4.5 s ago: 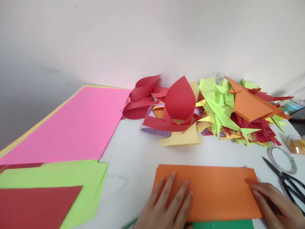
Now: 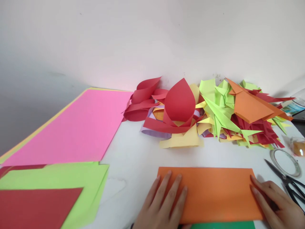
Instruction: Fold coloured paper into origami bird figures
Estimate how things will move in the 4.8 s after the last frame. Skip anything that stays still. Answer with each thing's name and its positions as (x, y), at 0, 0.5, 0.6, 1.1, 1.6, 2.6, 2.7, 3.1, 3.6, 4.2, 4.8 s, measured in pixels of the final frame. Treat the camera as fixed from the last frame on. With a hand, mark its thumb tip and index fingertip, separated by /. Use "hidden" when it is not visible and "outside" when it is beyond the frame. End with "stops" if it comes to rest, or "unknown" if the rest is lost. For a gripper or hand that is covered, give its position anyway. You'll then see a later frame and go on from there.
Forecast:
folded orange paper sheet: (207, 193) (208, 193) (209, 193) (205, 190) (207, 189) (206, 185) (206, 185) (206, 185) (207, 185) (209, 189) (210, 190)
left hand: (185, 219)/(185, 191) (190, 223)/(186, 190) (187, 212)/(185, 190) (182, 211)/(184, 187) (188, 204)/(187, 185) (196, 196)/(188, 178) (197, 198)/(187, 177) (195, 195)/(192, 172) (204, 208)/(200, 176) (204, 207)/(200, 176) (202, 204)/(200, 175)
right hand: (254, 195)/(251, 180) (254, 194)/(250, 179) (253, 194)/(250, 179) (256, 187)/(248, 178) (249, 187)/(247, 179) (243, 195)/(248, 179) (243, 195)/(249, 179) (243, 195)/(249, 178) (241, 194)/(247, 178) (219, 224)/(215, 185) outside/(203, 199)

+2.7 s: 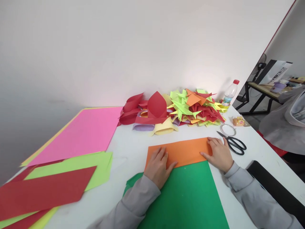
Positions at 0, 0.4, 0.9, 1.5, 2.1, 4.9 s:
left hand: (174, 161)/(168, 153) (174, 161)/(171, 149) (180, 165)/(176, 150) stops
right hand: (201, 151)/(206, 144) (201, 151)/(206, 143) (200, 151)/(206, 143) (185, 165)/(184, 149) (179, 183)/(177, 158) (210, 142)/(207, 139)

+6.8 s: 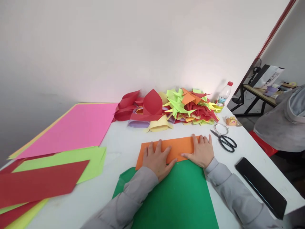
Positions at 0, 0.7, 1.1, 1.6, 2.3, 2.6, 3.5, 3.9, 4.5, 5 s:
left hand: (176, 159)/(169, 147) (179, 159)/(169, 147) (177, 160)/(168, 147) (178, 159)/(169, 147) (177, 160)/(169, 147) (165, 161)/(164, 148) (138, 167)/(140, 149) (176, 175)/(179, 162) (151, 169)/(154, 169) (170, 162)/(173, 161)
right hand: (181, 154)/(194, 134) (193, 155)/(197, 136) (204, 154)/(198, 135) (206, 147)/(201, 135) (174, 169)/(174, 149) (173, 170)/(173, 149) unknown

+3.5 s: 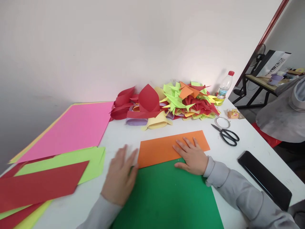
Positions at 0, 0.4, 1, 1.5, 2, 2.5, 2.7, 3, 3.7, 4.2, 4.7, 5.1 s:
folded orange paper sheet: (174, 146) (174, 146) (174, 147) (173, 146) (171, 144) (170, 145) (166, 145) (156, 142) (170, 146) (183, 135) (170, 145) (155, 144)
left hand: (138, 164)/(139, 147) (177, 171)/(180, 158) (152, 166)/(155, 166) (170, 159)/(174, 157) (172, 156)/(176, 154) (171, 156)/(176, 155) (167, 154)/(172, 153) (158, 150)/(164, 149) (171, 157)/(176, 155) (149, 144)/(154, 145) (170, 156)/(174, 152) (158, 151)/(165, 148)

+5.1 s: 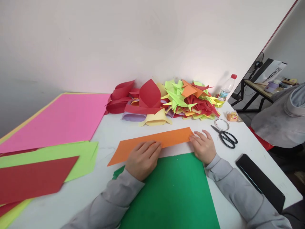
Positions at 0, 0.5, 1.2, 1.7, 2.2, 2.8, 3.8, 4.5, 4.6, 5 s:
folded orange paper sheet: (153, 142) (168, 152) (183, 172) (176, 184) (173, 182) (175, 192) stops
left hand: (157, 149)/(164, 147) (158, 163)/(167, 159) (164, 170)/(173, 173) (165, 149)/(159, 136) (167, 150)/(160, 137) (168, 149)/(168, 152) (170, 150)/(166, 155) (169, 150)/(166, 155) (169, 149)/(166, 156) (166, 146)/(164, 156)
right hand: (194, 142)/(188, 140) (204, 128)/(195, 134) (188, 152)/(185, 158) (183, 171)/(176, 168) (181, 151)/(180, 158) (184, 147)/(183, 154) stops

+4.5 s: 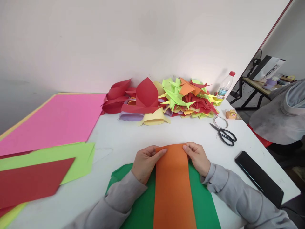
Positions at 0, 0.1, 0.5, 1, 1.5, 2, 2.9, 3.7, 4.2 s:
folded orange paper sheet: (173, 194) (174, 194) (174, 193) (174, 189) (177, 180) (181, 174) (179, 155) (190, 139) (191, 138)
left hand: (168, 149)/(165, 155) (167, 148)/(164, 155) (165, 145)/(163, 156) (168, 147)/(166, 154) (169, 149)/(167, 158) (173, 153)/(166, 164) (169, 150)/(163, 162) (173, 154)/(172, 156) (172, 153)/(171, 152)
right hand: (183, 146)/(182, 153) (183, 145)/(183, 153) (183, 144)/(184, 153) (187, 140)/(187, 148) (192, 134)/(190, 141) (197, 131)/(195, 138) (189, 138)/(190, 144) (202, 128)/(203, 137) (203, 128)/(203, 135)

